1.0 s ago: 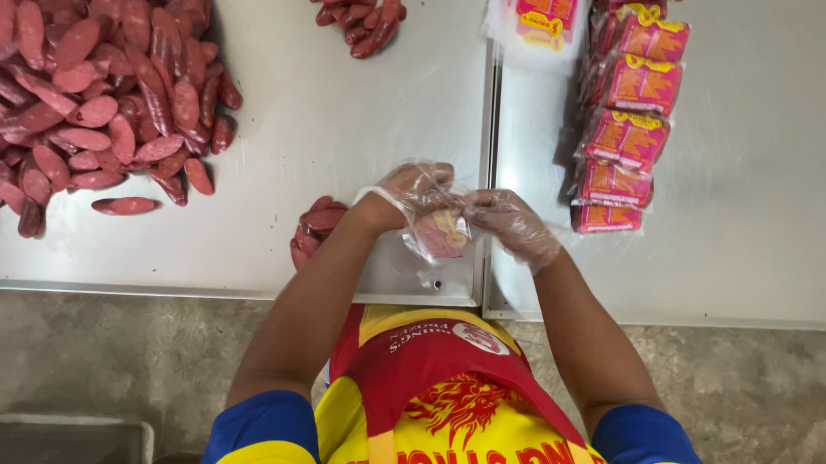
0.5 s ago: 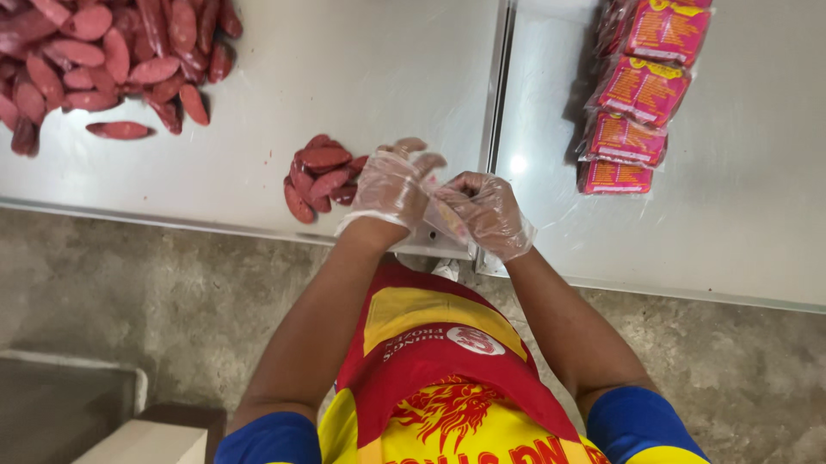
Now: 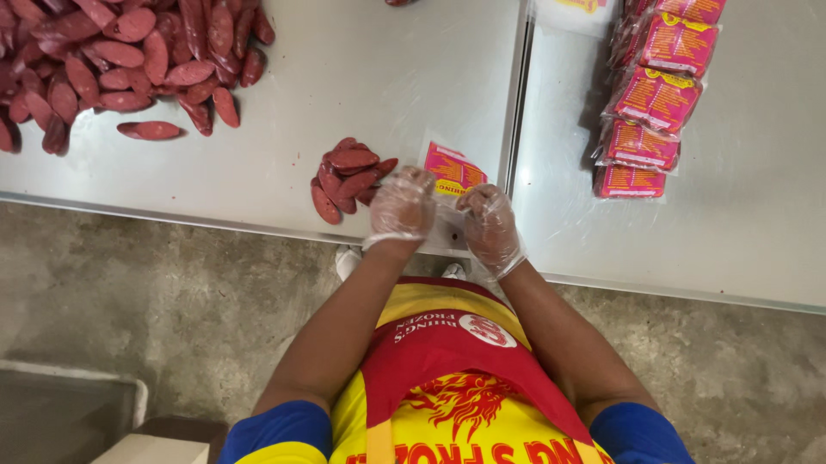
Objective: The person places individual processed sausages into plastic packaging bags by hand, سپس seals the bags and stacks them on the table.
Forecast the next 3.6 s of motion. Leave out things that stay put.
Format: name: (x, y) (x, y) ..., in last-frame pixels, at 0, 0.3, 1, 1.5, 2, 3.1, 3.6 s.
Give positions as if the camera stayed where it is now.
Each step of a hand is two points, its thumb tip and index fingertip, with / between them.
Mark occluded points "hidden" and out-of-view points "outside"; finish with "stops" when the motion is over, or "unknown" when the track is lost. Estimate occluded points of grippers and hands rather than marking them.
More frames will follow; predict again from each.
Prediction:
clear plastic bag with pink and yellow label: (452, 180) (452, 189) (486, 203) (475, 188) (466, 182) (489, 192) (478, 192)
red sausage slice: hidden hidden (387, 198) (433, 227) hidden (468, 181) (456, 179)
left hand: (425, 198)/(428, 181) (424, 207)/(421, 189) (394, 203)/(398, 210) (429, 239)/(432, 236) (433, 207)/(441, 204) (372, 192)/(376, 194) (362, 240)/(394, 187)
right hand: (471, 204)/(466, 200) (452, 207)/(444, 199) (466, 221)/(470, 204) (457, 204)/(452, 186) (443, 203)/(440, 202) (477, 205)/(478, 194) (467, 205)/(467, 186)

